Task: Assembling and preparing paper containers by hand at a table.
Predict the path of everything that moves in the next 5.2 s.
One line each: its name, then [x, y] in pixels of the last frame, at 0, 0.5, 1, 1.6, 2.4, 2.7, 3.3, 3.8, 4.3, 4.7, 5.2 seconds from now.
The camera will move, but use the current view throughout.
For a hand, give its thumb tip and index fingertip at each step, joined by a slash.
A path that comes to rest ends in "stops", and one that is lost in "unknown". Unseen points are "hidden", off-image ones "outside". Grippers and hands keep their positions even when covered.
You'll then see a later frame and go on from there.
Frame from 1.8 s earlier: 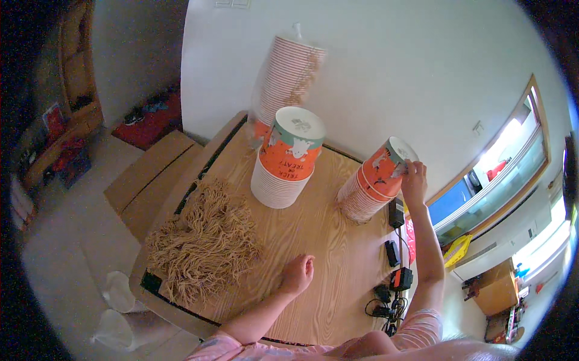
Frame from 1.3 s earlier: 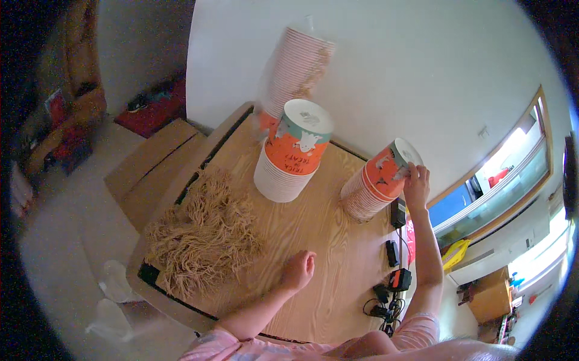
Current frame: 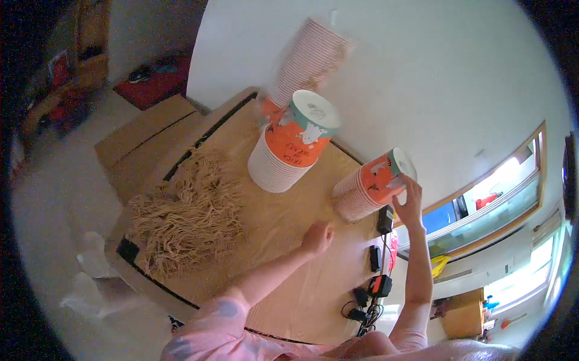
left hand: [334, 230]/[332, 228] [360, 194]/[355, 197] [359, 195]/[354, 198] [357, 192]/[352, 188] [357, 191]/[356, 190] [355, 192]/[353, 190] [330, 245]/[328, 239] [327, 261]/[327, 250] [329, 262]/[329, 250] [330, 261]/[329, 250] [325, 258]/[326, 249]
right hand: [397, 199]/[406, 177] [375, 208]/[377, 205] [369, 204]/[372, 204] [367, 201]/[369, 201] [401, 182]/[407, 176] [399, 182]/[403, 174] [397, 182]/[402, 177] [383, 180]/[388, 169] [350, 206]/[347, 194] [363, 182]/[367, 176] [322, 221]/[324, 212]

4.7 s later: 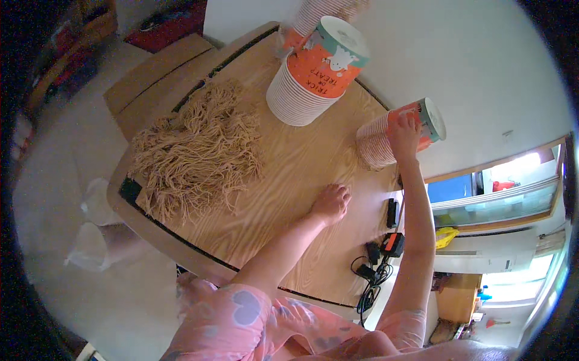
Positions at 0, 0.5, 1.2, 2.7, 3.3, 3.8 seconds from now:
left hand: [347, 208]/[347, 196] [342, 204]/[344, 195] [339, 205]/[341, 197] [337, 207]/[338, 197] [319, 228]/[325, 211] [321, 230]/[326, 209]
right hand: [392, 127]/[397, 122] [343, 163]/[347, 154] [347, 176]/[353, 166] [343, 172]/[352, 159] [347, 174]/[352, 162] [345, 170]/[347, 160]

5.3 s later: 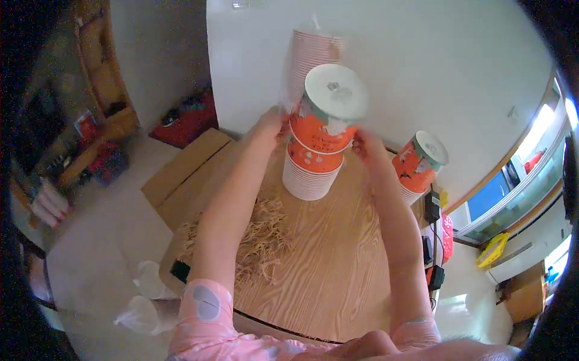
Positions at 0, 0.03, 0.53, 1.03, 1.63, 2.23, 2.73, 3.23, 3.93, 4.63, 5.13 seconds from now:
orange Halloween paper bucket: [327, 108] [338, 107] [324, 294] [338, 304] [344, 281] [344, 281] [344, 281] [344, 281] [344, 281] [344, 281] [331, 289]
piece of jute twine: hidden hidden hidden hidden [249, 261] [282, 328] [314, 337] [303, 327] [314, 318] [393, 324] [448, 309]
left hand: [293, 113]/[295, 115] [295, 111]/[296, 113] [296, 264]/[306, 257] [295, 275]/[305, 270] [258, 266]/[257, 263] [288, 335]/[287, 332] [269, 319]/[269, 316] [285, 313]/[284, 309] [282, 308]/[281, 306] [324, 291]/[327, 281] [352, 263]/[350, 262]
right hand: [361, 130]/[356, 134] [364, 128]/[359, 132] [386, 300]/[370, 287] [395, 296]/[382, 285] [392, 302]/[392, 298] [292, 320]/[280, 321] [389, 327]/[376, 332] [322, 333]/[317, 333] [346, 330]/[341, 326] [398, 326]/[406, 320] [456, 308]/[456, 307]

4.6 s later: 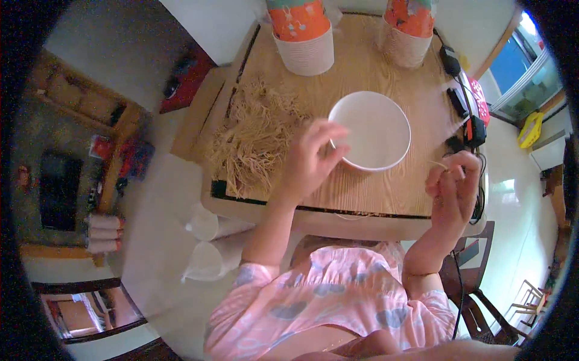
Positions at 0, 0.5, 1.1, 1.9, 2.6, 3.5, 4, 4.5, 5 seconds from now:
orange Halloween paper bucket: [369, 132] [364, 156] [377, 159] [379, 165] [381, 170] [385, 202] [386, 203] [387, 204] [390, 188]
piece of jute twine: [439, 166] [498, 144] [368, 118] [360, 120] [368, 155] [352, 190] [350, 192] [355, 198] hidden
left hand: [347, 149]/[346, 136] [373, 118]/[372, 119] [355, 131]/[352, 107] [360, 118]/[353, 123] [351, 145]/[351, 135] [350, 192]/[355, 178] [350, 194]/[357, 175] [350, 190]/[363, 178] [347, 167]/[348, 168]
right hand: [446, 169]/[452, 159] [508, 143]/[506, 142] [379, 123]/[382, 125] [365, 129]/[368, 126] [374, 156]/[376, 157] [362, 191]/[356, 191] [360, 191]/[353, 191] [360, 191]/[353, 190] [348, 209]/[346, 197]

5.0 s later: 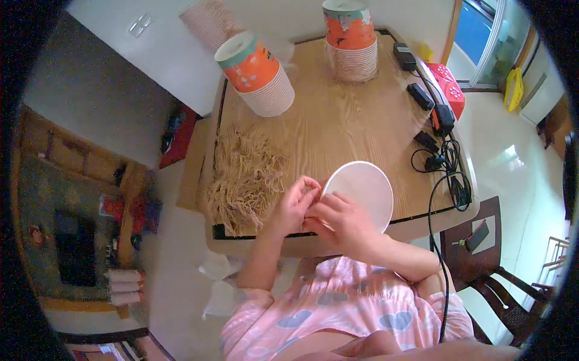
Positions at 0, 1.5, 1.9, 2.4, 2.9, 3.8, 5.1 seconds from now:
orange Halloween paper bucket: [357, 199] [354, 179] [349, 179] [347, 172] [345, 169] [340, 163] [340, 154]
piece of jute twine: hidden [327, 139] [331, 134] [335, 130] [330, 122] [326, 118] [326, 113]
left hand: [315, 189]/[317, 189] [323, 131]/[326, 130] [329, 134]/[327, 133] [328, 127]/[325, 126] [320, 113]/[320, 113] [325, 109]/[329, 112] [325, 110]/[326, 110]
right hand: [316, 224]/[312, 215] [328, 140]/[331, 142] [331, 135]/[334, 135] [337, 126]/[338, 125] [333, 119]/[334, 122] [330, 114]/[326, 110] [331, 114]/[328, 109]

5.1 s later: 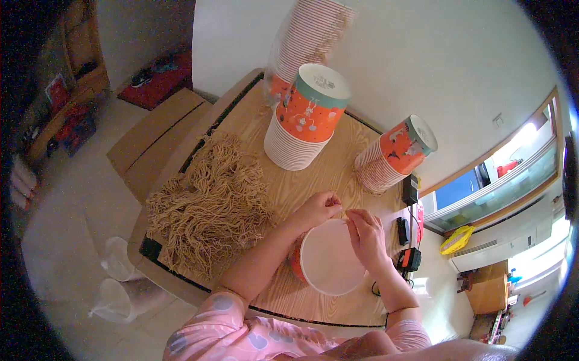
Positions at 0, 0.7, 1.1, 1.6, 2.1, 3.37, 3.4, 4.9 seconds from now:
left hand: [342, 208]/[339, 207] [343, 206]/[342, 206] [340, 197]/[336, 195] [340, 196]/[337, 195] [340, 197]/[337, 197] [337, 203]/[334, 204] [337, 202]/[334, 203] [341, 200]/[337, 202]
right hand: [351, 222]/[350, 215] [349, 212]/[346, 212] [343, 210]/[339, 209] [345, 207]/[342, 209] [337, 214]/[340, 212] [346, 210]/[345, 206] stops

